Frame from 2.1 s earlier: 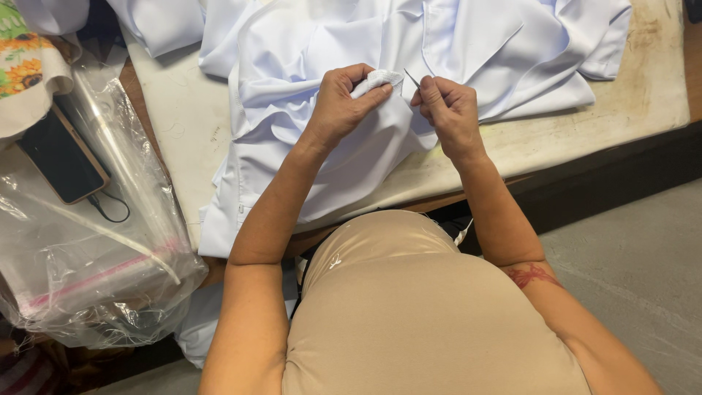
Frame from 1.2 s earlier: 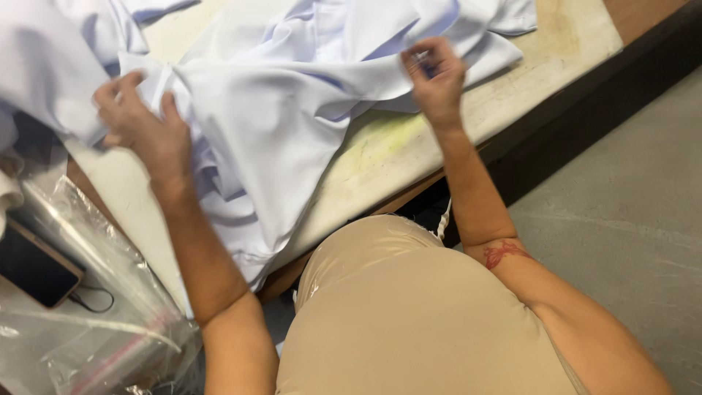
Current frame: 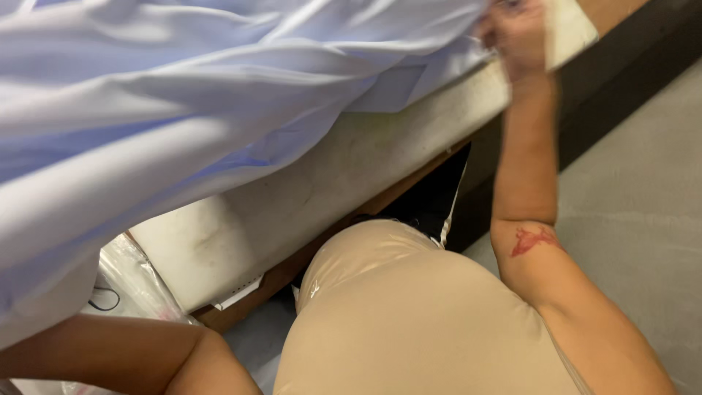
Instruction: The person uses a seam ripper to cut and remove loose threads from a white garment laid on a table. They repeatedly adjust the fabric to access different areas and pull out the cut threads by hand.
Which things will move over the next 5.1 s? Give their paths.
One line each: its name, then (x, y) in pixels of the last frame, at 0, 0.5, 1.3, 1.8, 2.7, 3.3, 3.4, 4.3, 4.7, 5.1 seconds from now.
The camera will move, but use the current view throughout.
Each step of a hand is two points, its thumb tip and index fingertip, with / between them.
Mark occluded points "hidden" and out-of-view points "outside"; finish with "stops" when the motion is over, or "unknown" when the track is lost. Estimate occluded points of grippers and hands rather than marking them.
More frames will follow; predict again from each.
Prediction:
white garment: (241, 99) (313, 92) (265, 95) (270, 96) (278, 93) (267, 93) (265, 93) (267, 96) (273, 92) (274, 89)
blue thread snips: (508, 5) (470, 41) (418, 90) (284, 160) (225, 202) (219, 196) (220, 196) (237, 174) (228, 179) (220, 169)
left hand: (61, 242)/outside (151, 193)/(68, 149) (170, 242)/(137, 206) (211, 231)/(132, 187) (220, 210)/(216, 212) (200, 205)/(205, 208) (201, 205)/(206, 208) (205, 213)/(141, 214) (224, 211)/(179, 190) (223, 216)/(209, 193)
right hand: (462, 17)/(465, 17) outside (421, 92)/(414, 87) (278, 167)/(261, 148) (232, 206)/(232, 200) (223, 204)/(220, 191) (221, 204)/(220, 191) (232, 189)/(238, 174) (223, 189)/(227, 183) (224, 190)/(235, 188)

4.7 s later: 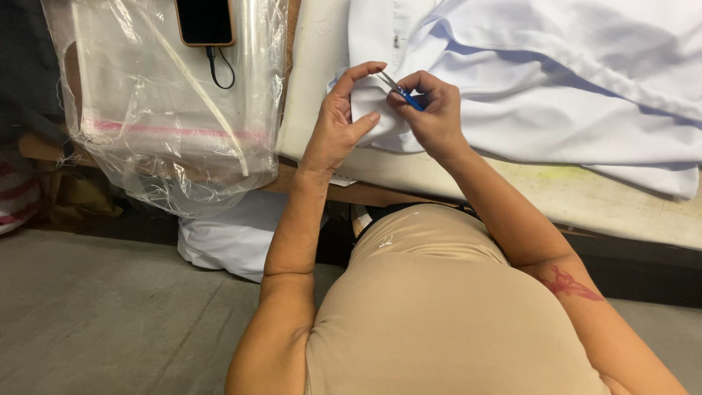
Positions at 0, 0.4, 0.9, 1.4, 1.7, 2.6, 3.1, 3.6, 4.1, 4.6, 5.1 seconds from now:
white garment: (543, 77) (544, 75) (545, 78) (541, 81) (540, 77) (536, 81) (539, 79) (536, 74) (534, 76) (536, 82) (533, 95)
blue thread snips: (404, 94) (457, 91) (426, 101) (412, 116) (411, 112) (430, 91) (429, 70) (422, 233) (416, 90) (407, 86) (531, 102)
left hand: (384, 117)/(380, 65) (379, 119)/(392, 91) (380, 122)/(381, 92) (386, 123)/(376, 102) (386, 120)/(375, 100) (377, 130)/(371, 96) (389, 138)/(388, 101) (368, 108)/(370, 83) (363, 116)/(362, 84) (365, 117)/(367, 86) (315, 65)/(309, 53)
right hand: (391, 97)/(397, 96) (438, 108)/(444, 115) (408, 102)/(414, 93) (404, 118)/(418, 114) (402, 113)/(414, 112) (413, 97)/(418, 96) (421, 80)/(424, 93) (420, 233)/(410, 222) (400, 92)/(410, 84) (393, 87)/(400, 85) (522, 94)/(521, 97)

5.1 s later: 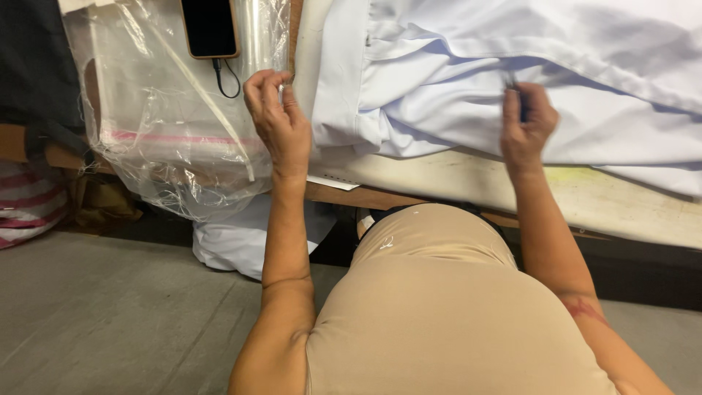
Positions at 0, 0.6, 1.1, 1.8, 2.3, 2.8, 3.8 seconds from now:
white garment: (526, 79) (526, 79) (492, 56) (452, 73) (443, 84) (446, 92) (441, 89)
blue thread snips: (518, 97) (664, 175) (643, 125) (669, 146) (550, 139) (581, 119) (538, 152)
left hand: (299, 83)/(293, 72) (253, 76)/(240, 60) (288, 57)/(267, 25) (492, 122)/(515, 102) (524, 134)/(534, 106) (534, 140)/(536, 130) (532, 115)/(526, 119)
right hand: (508, 90)/(507, 92) (660, 171)/(652, 174) (633, 109)/(653, 116) (642, 129)/(648, 131) (537, 134)/(540, 133) (559, 119)/(558, 124) (548, 141)/(531, 149)

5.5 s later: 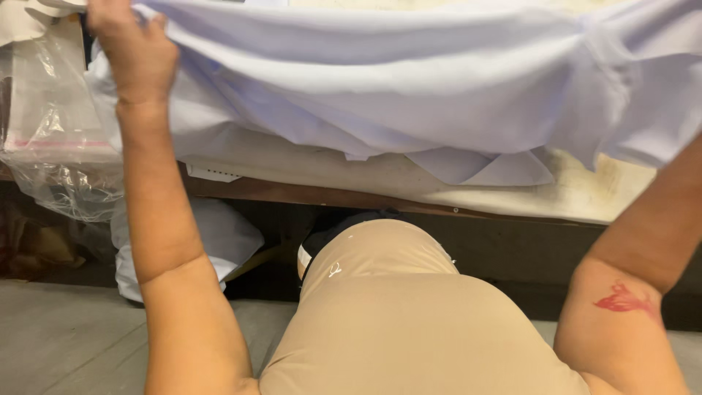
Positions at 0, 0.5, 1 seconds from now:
white garment: (384, 82) (373, 64) (381, 63)
blue thread snips: hidden (531, 92) (581, 43)
left hand: (169, 29)/outside (278, 150)/(252, 114) (83, 132)/(67, 125)

